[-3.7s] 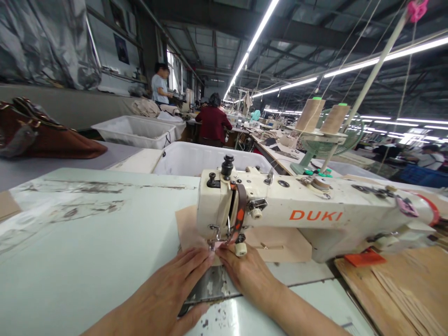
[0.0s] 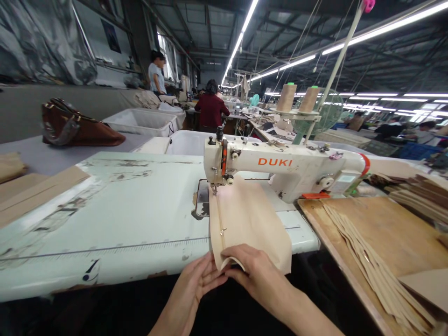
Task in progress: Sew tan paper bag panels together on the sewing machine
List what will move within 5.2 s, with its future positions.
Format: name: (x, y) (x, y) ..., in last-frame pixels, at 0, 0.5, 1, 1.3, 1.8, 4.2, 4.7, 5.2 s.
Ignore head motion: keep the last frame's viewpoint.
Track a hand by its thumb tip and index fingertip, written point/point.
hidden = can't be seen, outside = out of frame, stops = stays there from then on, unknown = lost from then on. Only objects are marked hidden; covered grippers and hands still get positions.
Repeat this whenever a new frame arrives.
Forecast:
tan bag panel with zipper: (246, 224) (250, 224) (249, 218) (247, 216) (248, 211) (244, 214) (242, 209) (241, 205)
left hand: (214, 254)/(223, 254) (210, 238)/(210, 240) (217, 223)/(219, 203) (215, 224)/(220, 201) (216, 228)/(218, 199) (212, 233)/(218, 207) (209, 226)/(217, 204) (209, 209)/(216, 209)
right hand: (229, 272)/(221, 261) (230, 258)/(224, 262) (230, 222)/(232, 230) (222, 202)/(219, 193) (221, 204)/(218, 193) unknown

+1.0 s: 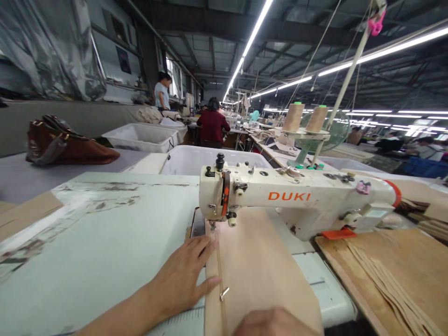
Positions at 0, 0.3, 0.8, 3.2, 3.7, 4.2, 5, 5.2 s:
tan bag panel with zipper: (259, 275) (254, 267) (257, 260) (251, 264) (248, 255) (247, 251) (246, 264) (247, 265)
left hand: (216, 278)/(218, 246) (213, 278)/(220, 244) (213, 285)/(218, 242) (208, 294)/(217, 253) (204, 281)/(215, 248) (204, 261)/(215, 259) (200, 275)/(217, 265) (202, 277)/(220, 267)
right hand: (233, 290)/(236, 301) (222, 243)/(218, 230) (221, 246)/(217, 229) unknown

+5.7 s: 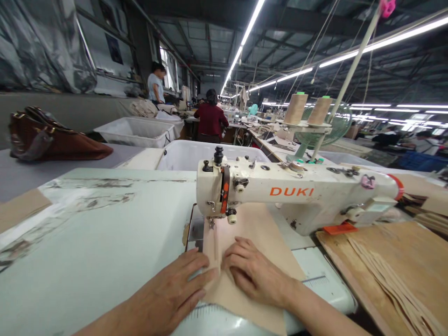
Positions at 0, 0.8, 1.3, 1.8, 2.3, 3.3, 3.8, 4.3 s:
tan bag panel with zipper: (251, 257) (250, 247) (243, 243) (241, 239) (240, 237) (239, 236) (238, 235) (231, 263)
left hand: (197, 288)/(217, 274) (199, 286)/(213, 267) (199, 273)/(214, 250) (200, 258)/(215, 235) (206, 257)/(216, 230) (209, 257)/(220, 233) (212, 255)/(220, 233) (199, 238)/(208, 234)
right hand: (237, 272)/(224, 275) (237, 264)/(217, 265) (232, 250)/(213, 249) (231, 236)/(218, 238) (230, 231)/(226, 238) unknown

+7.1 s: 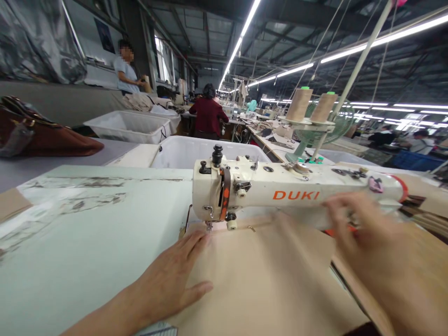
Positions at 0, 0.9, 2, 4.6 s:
tan bag panel with zipper: (262, 280) (262, 250) (260, 258) hidden
right hand: (294, 217)/(293, 225) (218, 242)/(210, 229) (216, 238)/(211, 227) unknown

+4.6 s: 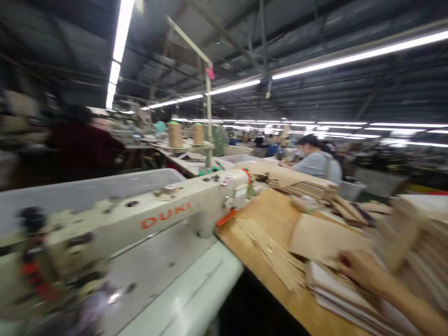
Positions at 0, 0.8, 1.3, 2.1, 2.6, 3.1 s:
plain tan bag panel: hidden (188, 303) (184, 318) outside (155, 335) (162, 322)
tan zipper strip: hidden hidden (259, 249) (261, 236) outside outside

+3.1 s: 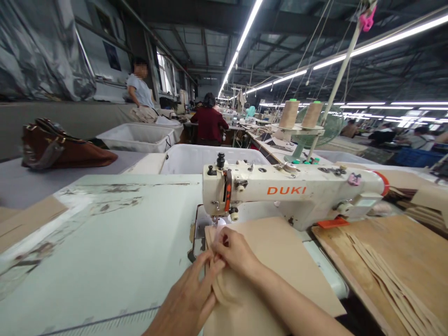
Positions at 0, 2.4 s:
plain tan bag panel: (270, 275) (271, 262)
tan zipper strip: (217, 280) (218, 265)
left hand: (204, 287)/(221, 264) (223, 292)/(228, 275)
right hand: (220, 242)/(221, 245) (226, 250)/(219, 251)

